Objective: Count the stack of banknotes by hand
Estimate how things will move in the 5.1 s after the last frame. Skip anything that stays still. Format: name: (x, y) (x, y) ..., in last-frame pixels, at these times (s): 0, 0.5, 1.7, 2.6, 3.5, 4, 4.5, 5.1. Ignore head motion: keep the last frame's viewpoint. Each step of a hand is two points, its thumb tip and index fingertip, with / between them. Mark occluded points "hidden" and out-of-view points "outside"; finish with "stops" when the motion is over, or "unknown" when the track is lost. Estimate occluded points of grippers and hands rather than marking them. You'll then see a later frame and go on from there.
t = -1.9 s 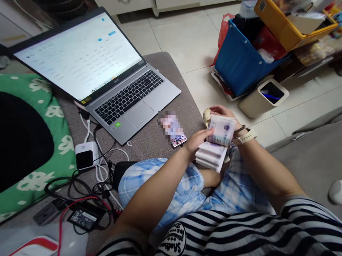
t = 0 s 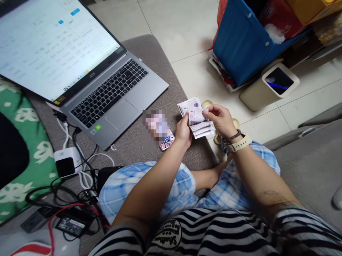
left hand: (189, 111)/(194, 111) (191, 112)/(195, 111) (197, 115)/(197, 114) (190, 112)/(195, 112) (191, 112)/(195, 111) (192, 112)/(196, 112) (196, 115)/(196, 113) (189, 112)/(195, 109)

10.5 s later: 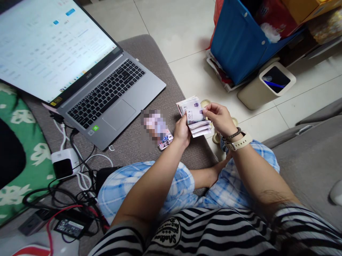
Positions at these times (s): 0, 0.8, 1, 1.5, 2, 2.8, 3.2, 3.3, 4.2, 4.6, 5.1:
left hand: (188, 112)/(192, 109) (188, 112)/(193, 110) (189, 111)/(194, 111) (192, 112)/(194, 110) (194, 114)/(194, 111) (188, 111)/(193, 110) (188, 111)/(193, 110) (188, 111)/(193, 110) (190, 111)/(193, 110) (194, 114)/(195, 112) (189, 110)/(194, 110)

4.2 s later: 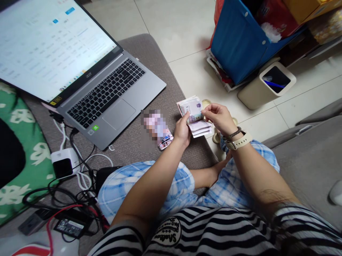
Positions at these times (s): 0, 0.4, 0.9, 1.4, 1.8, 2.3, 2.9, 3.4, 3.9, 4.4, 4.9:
right hand: (199, 110)/(206, 114) (202, 109)/(208, 113) (201, 109)/(207, 114) (201, 109)/(205, 113) (201, 109)/(205, 113) (202, 109)/(205, 113) (201, 109)/(207, 113) (201, 108)/(207, 113) (201, 107)/(206, 113) (201, 108)/(206, 113) (203, 104)/(205, 114)

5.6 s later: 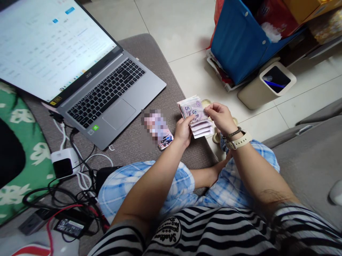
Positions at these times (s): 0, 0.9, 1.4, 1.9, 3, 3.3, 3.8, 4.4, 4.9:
left hand: (195, 114)/(195, 113) (189, 111)/(194, 110) (189, 111)/(194, 108) (189, 110)/(194, 108) (194, 113)/(195, 113) (196, 114)/(194, 113) (189, 110)/(194, 108) stops

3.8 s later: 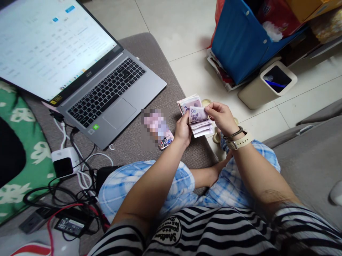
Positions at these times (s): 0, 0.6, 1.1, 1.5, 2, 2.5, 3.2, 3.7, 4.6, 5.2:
left hand: (189, 109)/(194, 108) (190, 110)/(195, 109) (190, 110)/(194, 110) (192, 111)/(195, 112) (195, 112)/(196, 112) (189, 109)/(195, 109) (189, 110)/(194, 111) (190, 109)/(195, 108) (196, 115)/(195, 113) (189, 109)/(194, 107)

